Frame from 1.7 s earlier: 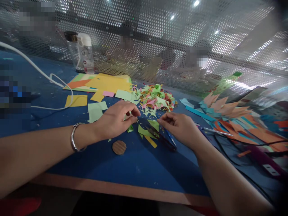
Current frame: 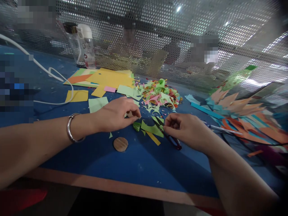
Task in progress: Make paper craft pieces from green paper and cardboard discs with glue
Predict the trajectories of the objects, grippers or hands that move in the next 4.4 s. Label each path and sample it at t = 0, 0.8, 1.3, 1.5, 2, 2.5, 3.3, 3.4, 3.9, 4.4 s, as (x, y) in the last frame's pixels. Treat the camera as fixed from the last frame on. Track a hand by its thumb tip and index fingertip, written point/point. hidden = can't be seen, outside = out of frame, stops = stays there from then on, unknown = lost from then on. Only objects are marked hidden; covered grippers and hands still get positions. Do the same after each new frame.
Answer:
dark red-handled scissors: (169, 135) (174, 138) (183, 145) (191, 157) (188, 160) (183, 147) (163, 119) (168, 120) (168, 116) (172, 117)
yellow paper strip: (153, 139) (155, 140) (157, 140) (157, 141) (159, 139) (158, 107) (154, 115) (156, 115) (155, 112) (149, 103)
left hand: (136, 119)/(139, 120) (159, 138)/(154, 141) (149, 137)/(145, 141) (149, 135)/(145, 141) (151, 142)/(148, 139) (157, 115)/(157, 117) (164, 109)/(156, 114) (165, 110)/(157, 114) (160, 107)/(157, 111) (154, 100)/(147, 103)
right hand: (165, 129)/(168, 132) (166, 126)/(167, 127) (171, 138)/(176, 138) (176, 148)/(183, 149) (173, 150)/(180, 152) (175, 137)/(182, 141) (162, 112)/(163, 113) (161, 113)/(162, 112) (155, 114)/(159, 118) (174, 105)/(163, 118)

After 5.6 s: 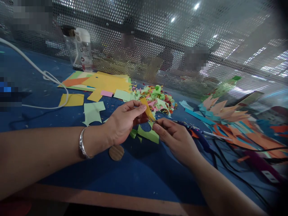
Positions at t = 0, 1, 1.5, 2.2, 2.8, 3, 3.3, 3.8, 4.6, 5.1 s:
yellow paper strip: (148, 110) (147, 110) (148, 112) (150, 113) (151, 115) (151, 115) (152, 116) (153, 118) stops
left hand: (146, 106)/(144, 109) (150, 109)/(145, 110) (150, 112)/(147, 114) (154, 114)/(149, 119) (154, 117)/(152, 120) (154, 118)/(152, 121) (156, 119)/(153, 123) (158, 121)/(153, 124) (157, 122)/(152, 124) (158, 121)/(153, 122)

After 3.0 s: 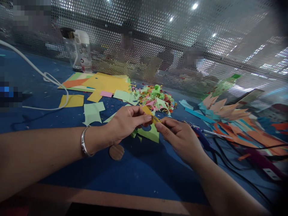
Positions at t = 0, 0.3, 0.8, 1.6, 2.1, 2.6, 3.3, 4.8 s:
yellow paper strip: (150, 115) (151, 115) (152, 117) (152, 117) (153, 117) (153, 117) (154, 118) (156, 120)
left hand: (154, 117)/(152, 120) (155, 118)/(152, 122) (157, 120)/(152, 123) stops

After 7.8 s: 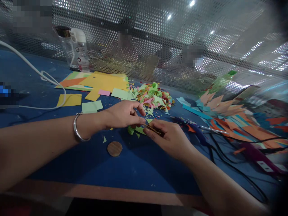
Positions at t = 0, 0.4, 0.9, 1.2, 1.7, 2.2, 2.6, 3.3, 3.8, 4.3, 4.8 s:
dark red-handled scissors: (154, 130) (154, 127) (156, 130) (158, 135) (158, 135) (158, 135) (158, 135) (158, 135) (158, 135) (158, 135) hidden
yellow paper strip: (152, 129) (114, 125) hidden hidden hidden hidden hidden hidden hidden hidden hidden
small yellow paper cutout: hidden (141, 115) (143, 110) (143, 108) (149, 114) (148, 123) (145, 125) (143, 123) (146, 110) (148, 116) (147, 118)
left hand: (147, 123)/(145, 118) (142, 112)/(140, 110) (142, 106)/(139, 107) (144, 103)/(139, 105) (150, 108)/(145, 112) (148, 129)/(143, 124) (151, 127)/(143, 124) (147, 122)/(145, 115) (149, 114)/(144, 111) (149, 120)/(147, 118) (149, 122)/(146, 121)
right hand: (145, 130)/(155, 138) (146, 130)/(158, 135) (153, 130)/(159, 133) (153, 119)/(155, 124) (154, 113)/(157, 122) (145, 126)/(149, 132) (145, 127)/(147, 133) (157, 111)/(158, 117) (149, 124)/(145, 124) (149, 117)/(150, 119) (147, 118)/(150, 119)

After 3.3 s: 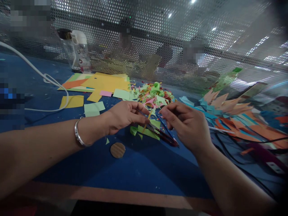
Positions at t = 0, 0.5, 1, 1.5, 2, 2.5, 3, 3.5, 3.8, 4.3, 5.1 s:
small yellow paper cutout: (146, 124) (148, 111) (151, 117) (150, 119) (150, 117) (150, 117) (150, 117) (150, 119) (151, 122) (152, 122) (150, 127)
left hand: (150, 122)/(148, 116) (152, 115)/(147, 112) (152, 120)/(149, 119) (152, 123)/(149, 122) (150, 119)/(147, 118) (150, 119)/(147, 118) (151, 119)/(150, 121) (150, 122)/(150, 127) (152, 126)/(150, 128) (154, 127)/(151, 130) (150, 134)/(151, 132)
right hand: (160, 112)/(161, 117) (152, 125)/(147, 125) (151, 118)/(153, 119) (150, 119)/(153, 120) (151, 119)/(153, 118) (151, 118)/(153, 120) (149, 120)/(153, 121) (147, 124)/(152, 123) (147, 127)/(151, 123) (148, 125)/(152, 123) (149, 125)/(154, 125)

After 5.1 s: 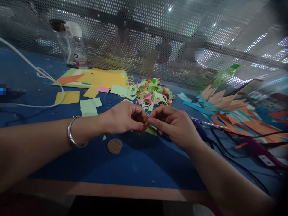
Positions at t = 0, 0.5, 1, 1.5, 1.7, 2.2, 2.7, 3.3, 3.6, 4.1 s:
small yellow paper cutout: (147, 123) (148, 119) (143, 106) (143, 107) (145, 111) (145, 115) (145, 123) (145, 127) (144, 126) (143, 127)
left hand: (147, 130)/(148, 127) (147, 124)/(151, 116) (146, 111)/(142, 106) (145, 112)/(142, 108) (146, 116)/(144, 112) (146, 121)/(145, 115) (151, 114)/(146, 120) (150, 122)/(149, 120) (151, 123)/(149, 118) (149, 123)/(148, 121)
right hand: (146, 120)/(151, 121) (146, 118)/(151, 122) (166, 106)/(169, 109) (166, 125)/(167, 128) (168, 126)/(170, 129) (161, 127)/(163, 130) (160, 131)/(161, 133) (160, 132)/(161, 134) (159, 131)/(160, 133) (157, 130)/(157, 133)

